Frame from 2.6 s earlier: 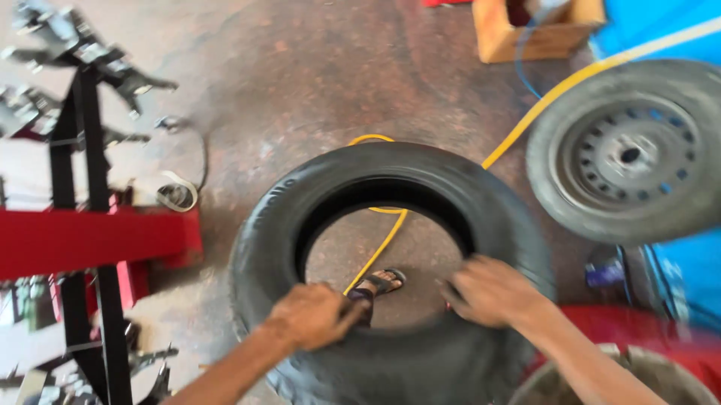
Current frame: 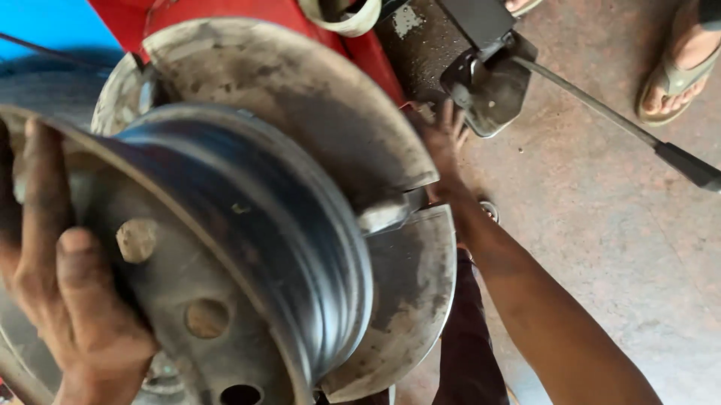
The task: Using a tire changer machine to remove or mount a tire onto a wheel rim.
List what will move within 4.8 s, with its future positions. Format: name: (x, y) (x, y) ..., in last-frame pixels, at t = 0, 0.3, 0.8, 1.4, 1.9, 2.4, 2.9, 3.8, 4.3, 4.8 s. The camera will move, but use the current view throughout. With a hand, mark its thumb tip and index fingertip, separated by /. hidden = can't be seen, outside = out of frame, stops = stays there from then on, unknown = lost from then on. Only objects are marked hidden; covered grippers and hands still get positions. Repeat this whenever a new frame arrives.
rusty steel wheel rim: (169, 281) (176, 302) (174, 326) (164, 330) (165, 345) (168, 310) (162, 293) (185, 338) (210, 295) (211, 332)
reddish-brown sandpaper piece: hidden hidden (417, 374) (427, 320) (428, 339) (439, 336) outside (393, 395) (407, 394) (425, 355)
left hand: (58, 202)/(31, 105) (105, 228)/(91, 104) (92, 167)/(162, 126) (148, 202)/(126, 103) (147, 234)/(127, 77) (136, 179)/(122, 127) (149, 163)/(156, 67) (204, 216)/(230, 125) (223, 173)/(207, 138) (205, 197)/(213, 229)
right hand: (402, 135)/(406, 111) (527, 243)/(546, 217) (398, 354)/(409, 333) (404, 300)/(430, 289) (414, 290)/(434, 287) (408, 345)/(417, 340) outside (357, 401)/(386, 350) (393, 378)/(419, 369) (417, 331)/(416, 348)

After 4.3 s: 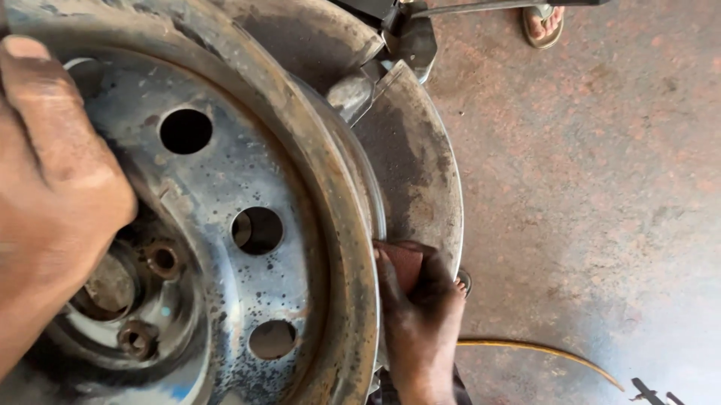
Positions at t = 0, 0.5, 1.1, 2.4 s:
rusty steel wheel rim: (141, 242) (134, 241) (120, 238) (108, 262)
reddish-brown sandpaper piece: (402, 264) (393, 221) (383, 174) (382, 214)
left hand: (77, 109)/(26, 59) (52, 108)/(30, 75) (38, 90)/(22, 15) (52, 107)/outside
right hand: (379, 258)/(399, 238) (370, 202)/(385, 224) (358, 180)/(365, 184) (355, 199)/(371, 178)

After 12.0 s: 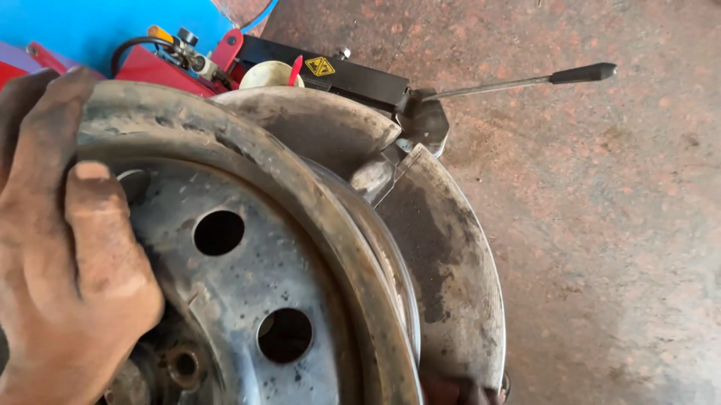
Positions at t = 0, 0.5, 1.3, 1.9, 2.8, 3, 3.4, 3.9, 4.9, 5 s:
rusty steel wheel rim: (169, 292) (182, 279) (154, 302) (155, 319) (187, 341) (194, 346) (204, 352) (201, 319) (194, 302) (193, 305)
reddish-brown sandpaper piece: hidden (436, 313) (428, 289) (405, 253) (435, 364) (435, 280) (432, 319) (451, 358) (440, 400) (454, 320)
left hand: (89, 169)/(81, 104) (131, 148)/(111, 88) (113, 161)/(111, 80) (190, 187)/(206, 99) unknown

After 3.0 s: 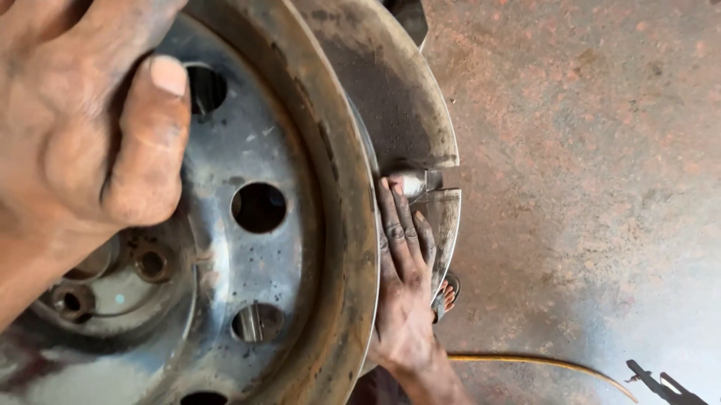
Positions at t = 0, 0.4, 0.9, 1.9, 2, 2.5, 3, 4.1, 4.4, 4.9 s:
rusty steel wheel rim: (109, 226) (125, 236) (125, 204) (119, 188) (119, 192) (119, 195) (125, 185) (101, 202) (99, 207) (106, 176)
reddish-brown sandpaper piece: (395, 189) (389, 230) (402, 263) (388, 302) (411, 230) (376, 293) (399, 263) (385, 272) (384, 271) (404, 230)
right hand: (335, 298)/(365, 227) (332, 322)/(361, 251) (334, 324)/(352, 250) (324, 338)/(346, 280) (342, 300)/(364, 244) (356, 296)/(384, 277) (371, 262)/(398, 252) (393, 234)/(396, 227) (377, 221)/(387, 230) (389, 252)/(412, 244)

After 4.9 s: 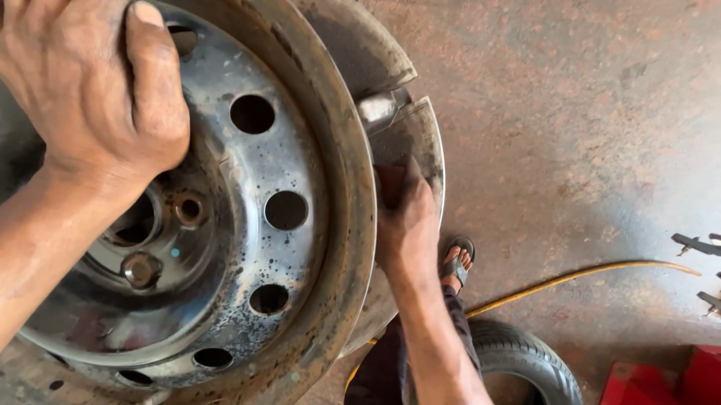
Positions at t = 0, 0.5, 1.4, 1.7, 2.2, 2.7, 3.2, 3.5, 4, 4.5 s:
rusty steel wheel rim: (141, 202) (154, 179) (117, 79) (88, 69) (73, 94) (93, 84) (92, 97) (87, 105) (95, 113) (86, 129)
reddish-brown sandpaper piece: (390, 182) (380, 239) (351, 137) (314, 81) (325, 113) (355, 158) (341, 132) (343, 128) (347, 129) (361, 174)
left hand: (145, 45)/(134, 42) (104, 39)/outside (142, 30)/outside (125, 23)/outside (125, 45)/outside (165, 78)/(211, 19) (186, 110)/(243, 49) (188, 111)/(246, 50) (189, 109)/(245, 46) (181, 103)/(241, 44)
right hand: (382, 203)/(401, 193) (364, 272)/(374, 246) (341, 188)/(328, 140) (325, 152)/(308, 110) (316, 124)/(308, 106) (334, 149)/(337, 152) (331, 149)/(340, 124) (328, 144)/(340, 118) (328, 135)/(335, 116) (327, 150)/(348, 116)

